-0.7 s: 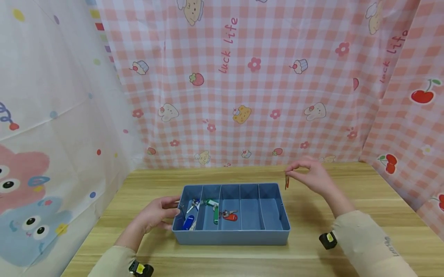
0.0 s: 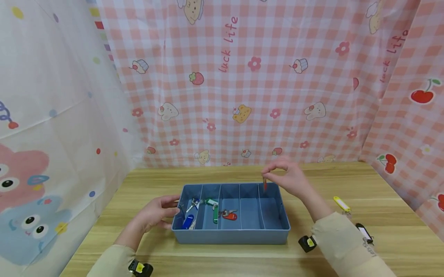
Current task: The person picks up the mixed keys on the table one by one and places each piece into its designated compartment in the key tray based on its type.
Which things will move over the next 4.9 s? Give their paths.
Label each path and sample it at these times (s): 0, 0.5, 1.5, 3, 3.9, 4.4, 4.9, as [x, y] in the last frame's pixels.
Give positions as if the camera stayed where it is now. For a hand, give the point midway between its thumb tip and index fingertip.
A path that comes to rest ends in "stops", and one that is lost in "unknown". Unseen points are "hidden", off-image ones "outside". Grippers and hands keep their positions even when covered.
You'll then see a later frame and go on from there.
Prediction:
key with red tag: [265, 185] [251, 189] [238, 195] [230, 208] stops
right hand: [259, 172] [246, 177] [231, 184] [237, 188] [273, 191] [295, 192] [317, 195]

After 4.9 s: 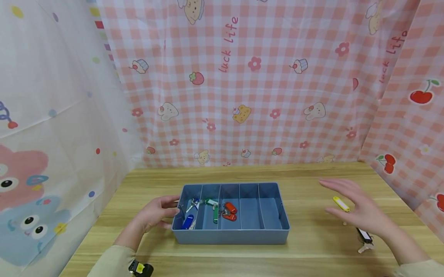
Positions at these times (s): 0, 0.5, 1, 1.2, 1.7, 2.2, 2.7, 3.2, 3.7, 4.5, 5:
key with black tag: [365, 238] [365, 238] [365, 238] [365, 238] [365, 238] [365, 238] [365, 238] [364, 235] [358, 235] [343, 230] [327, 226]
right hand: [317, 194] [338, 200] [350, 208] [353, 213] [360, 225] [360, 230] [361, 233] [360, 234] [358, 233] [342, 222] [328, 215]

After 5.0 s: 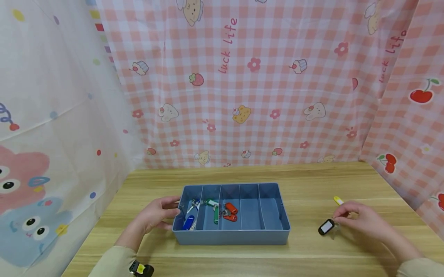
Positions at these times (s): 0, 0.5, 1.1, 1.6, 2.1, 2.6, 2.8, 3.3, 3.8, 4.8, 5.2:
key with black tag: [327, 226] [315, 211] [295, 196] [278, 192] [262, 192] [255, 196] [255, 197] [253, 198] [249, 210] stops
right hand: [328, 215] [312, 198] [293, 184] [276, 180] [260, 180] [253, 184] [252, 185] [251, 186] [250, 184] [269, 191] [278, 195]

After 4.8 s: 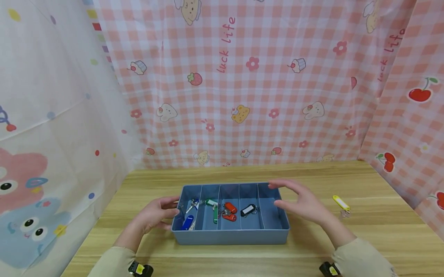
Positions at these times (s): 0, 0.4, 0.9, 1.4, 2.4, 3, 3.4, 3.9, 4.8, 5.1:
key with yellow tag: [342, 205] [342, 205] [342, 205] [342, 205] [342, 205] [342, 205] [342, 205] [343, 206] [340, 211] [333, 214]
right hand: [268, 190] [277, 195] [293, 199] [311, 199] [336, 199] [342, 204] [341, 205] [340, 206] [332, 208] [325, 206]

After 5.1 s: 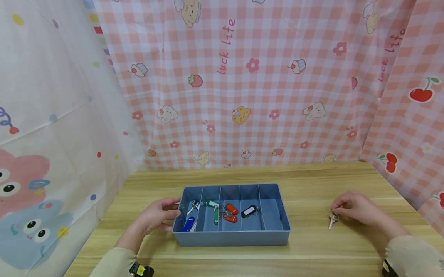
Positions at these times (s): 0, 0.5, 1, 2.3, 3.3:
key with yellow tag: [334, 215] [321, 213] [312, 209] [284, 193] [272, 212]
right hand: [327, 207] [315, 204] [306, 200] [280, 183] [274, 187]

